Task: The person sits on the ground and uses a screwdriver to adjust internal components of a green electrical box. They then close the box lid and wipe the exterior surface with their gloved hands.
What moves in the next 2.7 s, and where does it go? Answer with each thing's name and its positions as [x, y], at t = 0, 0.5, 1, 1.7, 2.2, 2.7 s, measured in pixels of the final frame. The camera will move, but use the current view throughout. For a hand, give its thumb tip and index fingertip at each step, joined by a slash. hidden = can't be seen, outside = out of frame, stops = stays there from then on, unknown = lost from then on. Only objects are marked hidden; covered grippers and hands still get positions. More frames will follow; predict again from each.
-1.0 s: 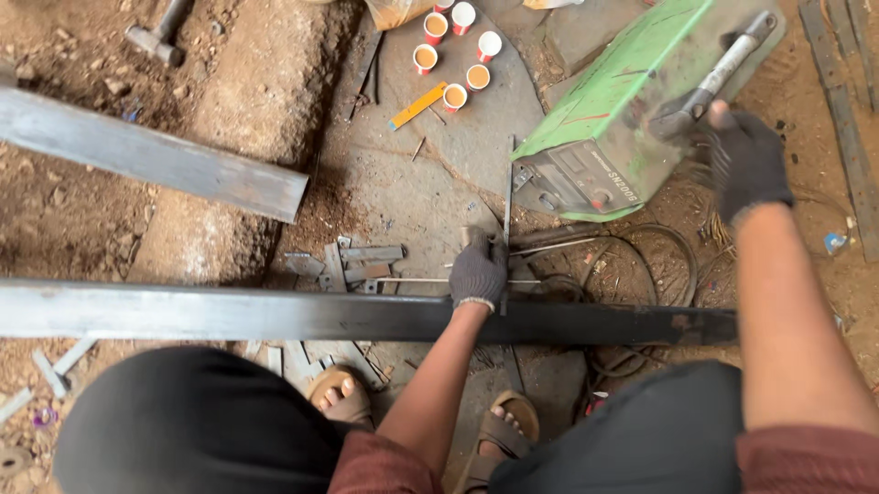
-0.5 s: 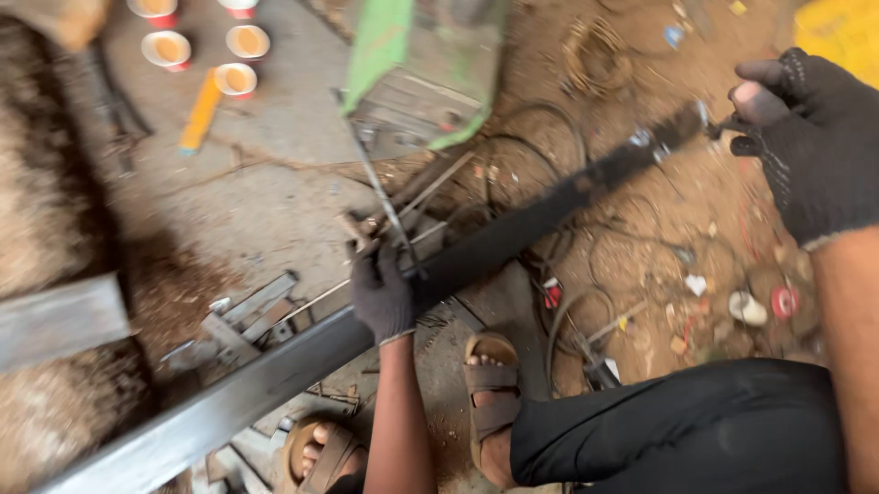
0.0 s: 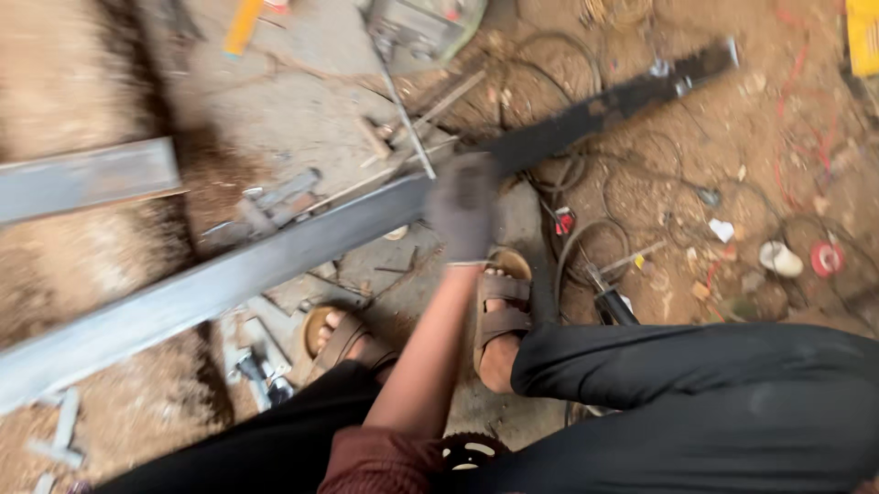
long rectangular steel tube with a dark end: [374, 215] [374, 215] [387, 216] [381, 216] [395, 203] [408, 200]
left hand: [485, 165]/[480, 158] [507, 287]/[511, 257] [327, 247]/[285, 230] [318, 237]/[285, 239] [372, 217]/[330, 218] [395, 209]/[361, 188]
right hand: [743, 166]/[740, 144] [807, 106]/[809, 69] [490, 183]/[486, 196] [457, 176]/[447, 177] [499, 145]/[493, 147] [514, 141]/[509, 141]

